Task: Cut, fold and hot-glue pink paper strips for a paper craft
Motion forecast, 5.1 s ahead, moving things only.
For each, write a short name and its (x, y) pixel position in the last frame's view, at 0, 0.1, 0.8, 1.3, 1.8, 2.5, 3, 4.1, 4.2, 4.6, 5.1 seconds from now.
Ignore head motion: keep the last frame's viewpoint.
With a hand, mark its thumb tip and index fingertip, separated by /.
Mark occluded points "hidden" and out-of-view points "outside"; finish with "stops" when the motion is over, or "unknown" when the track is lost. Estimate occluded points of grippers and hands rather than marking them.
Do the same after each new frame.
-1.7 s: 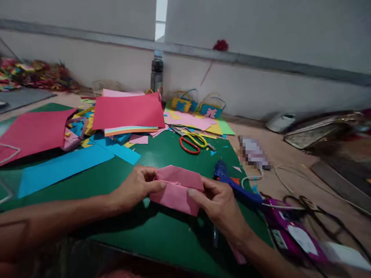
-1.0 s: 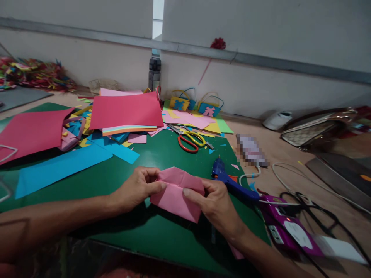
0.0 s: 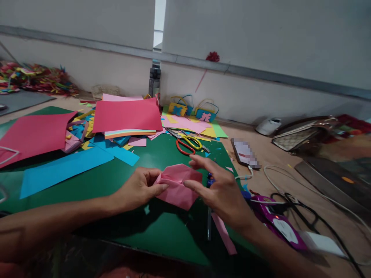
folded pink paper pouch: (179, 187) (177, 189) (165, 191) (175, 187) (174, 209) (165, 226) (166, 228) (168, 243) (168, 243) (172, 242) (173, 245)
left hand: (171, 185)/(170, 190) (170, 188)/(170, 192) (167, 183)/(165, 186) (168, 179)/(171, 178) (162, 190)/(166, 193) (161, 198)/(167, 203) (163, 201)/(168, 202) (165, 229)/(168, 229) (165, 226)/(168, 229) (164, 231)/(168, 232) (159, 241)/(167, 234)
right hand: (184, 179)/(183, 160) (178, 180)/(176, 160) (170, 179)/(167, 179) (184, 178)/(182, 180) (179, 192)/(181, 197) (190, 211)/(180, 210) (192, 213)/(180, 207) (187, 225)/(175, 223) (187, 227)/(175, 224) (193, 220)/(181, 219) (198, 212)/(194, 217)

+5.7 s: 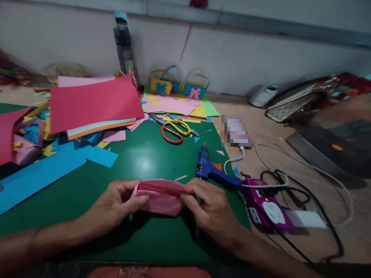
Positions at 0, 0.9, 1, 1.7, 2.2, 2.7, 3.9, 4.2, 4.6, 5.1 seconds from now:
folded pink paper pouch: (162, 197) (154, 170) (163, 166) (162, 167) (160, 171) (160, 171) (161, 144) (156, 141) (150, 140) (150, 140)
wide pink paper strip: (177, 106) (177, 106) (177, 106) (177, 106) (177, 106) (177, 106) (176, 106) (181, 105) (192, 101) (152, 180)
left hand: (150, 195)/(155, 195) (145, 164)/(150, 160) (148, 161)/(153, 156) (139, 155)/(144, 146) (121, 126)/(128, 126) (106, 118)/(112, 116) (162, 157)/(165, 138) (150, 134)/(154, 124) (161, 187)/(172, 182) (145, 199)/(146, 199)
right hand: (183, 190)/(179, 197) (207, 193)/(204, 196) (200, 190)/(198, 194) (160, 147)/(162, 151) (178, 135)/(178, 132) (184, 121)/(186, 116) (176, 117)/(178, 111) unknown

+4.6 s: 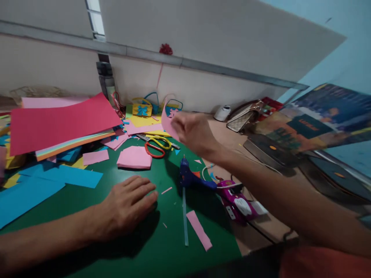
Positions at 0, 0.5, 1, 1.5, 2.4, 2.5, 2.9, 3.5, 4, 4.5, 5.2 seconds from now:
wide pink paper strip: (169, 120) (138, 198) (137, 197) (141, 204) (140, 194) stops
left hand: (149, 201)/(158, 194) (134, 218)/(134, 218) (121, 211)/(119, 219) (116, 204)/(120, 197) (117, 206)/(117, 213) (117, 207)/(114, 216) (114, 209)/(109, 216) (107, 196)/(114, 189) (106, 194)/(110, 186) (102, 193)/(107, 188) (100, 195)/(108, 189)
right hand: (175, 121)/(173, 126) (159, 212)/(158, 211) (160, 201)/(161, 211) (163, 194)/(160, 199) (159, 198)/(158, 206) (159, 198)/(160, 207) (161, 193)/(162, 204) (160, 189)/(161, 196) stops

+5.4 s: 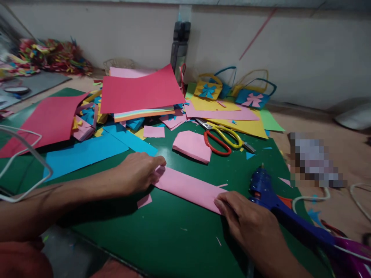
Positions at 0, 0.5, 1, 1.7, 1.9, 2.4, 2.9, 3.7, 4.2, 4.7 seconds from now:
left hand: (154, 173)/(159, 170) (155, 173)/(159, 171) (188, 257)/(194, 196) (187, 258)/(194, 199) (187, 259)/(194, 199) (185, 258)/(193, 204) (186, 259)/(193, 200) (186, 263)/(192, 202) (186, 264)/(193, 202) (186, 261)/(192, 200)
right hand: (221, 198)/(219, 204) (221, 197)/(219, 204) (220, 197)/(218, 204) (221, 196)/(219, 205) (221, 197)/(218, 205) (233, 203)/(223, 200) (236, 207)/(228, 209) (239, 212)/(230, 213) stops

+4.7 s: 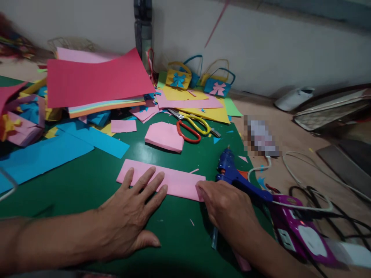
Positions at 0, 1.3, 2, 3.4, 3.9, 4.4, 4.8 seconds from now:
left hand: (164, 245)/(169, 188) (165, 247)/(170, 187) (164, 242)/(169, 188) (162, 232)/(163, 184) (164, 239)/(167, 182) (163, 234)/(164, 179) (163, 231)/(162, 180)
right hand: (210, 190)/(202, 195) (202, 185)/(198, 194) (201, 184)/(197, 192) (191, 183)/(193, 191) (188, 182)/(187, 187) (175, 176)/(178, 182) (174, 175)/(178, 182)

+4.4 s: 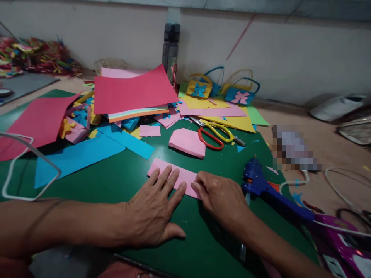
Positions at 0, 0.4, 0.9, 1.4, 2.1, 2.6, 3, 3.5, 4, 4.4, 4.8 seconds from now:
wide pink paper strip: (184, 181) (184, 180) (184, 181) (187, 181) (189, 183) (189, 181) (179, 180) (174, 178) (175, 178) (174, 179) (178, 181)
left hand: (187, 238)/(186, 184) (187, 235)/(184, 184) (186, 235)/(180, 184) (187, 240)/(183, 187) (170, 233)/(157, 178) (185, 255)/(188, 190) (167, 248)/(175, 189) (172, 247)/(172, 184) (174, 244)/(173, 186) (177, 242)/(179, 189) (189, 236)/(184, 187)
right hand: (196, 182)/(199, 188) (196, 182)/(199, 189) (197, 182)/(200, 190) (194, 191)/(189, 189) (197, 195)/(187, 190) (198, 200)/(188, 189) (218, 187)/(203, 174) (189, 181)/(185, 179) (209, 192)/(203, 185) (226, 199)/(216, 187) (211, 206)/(204, 189)

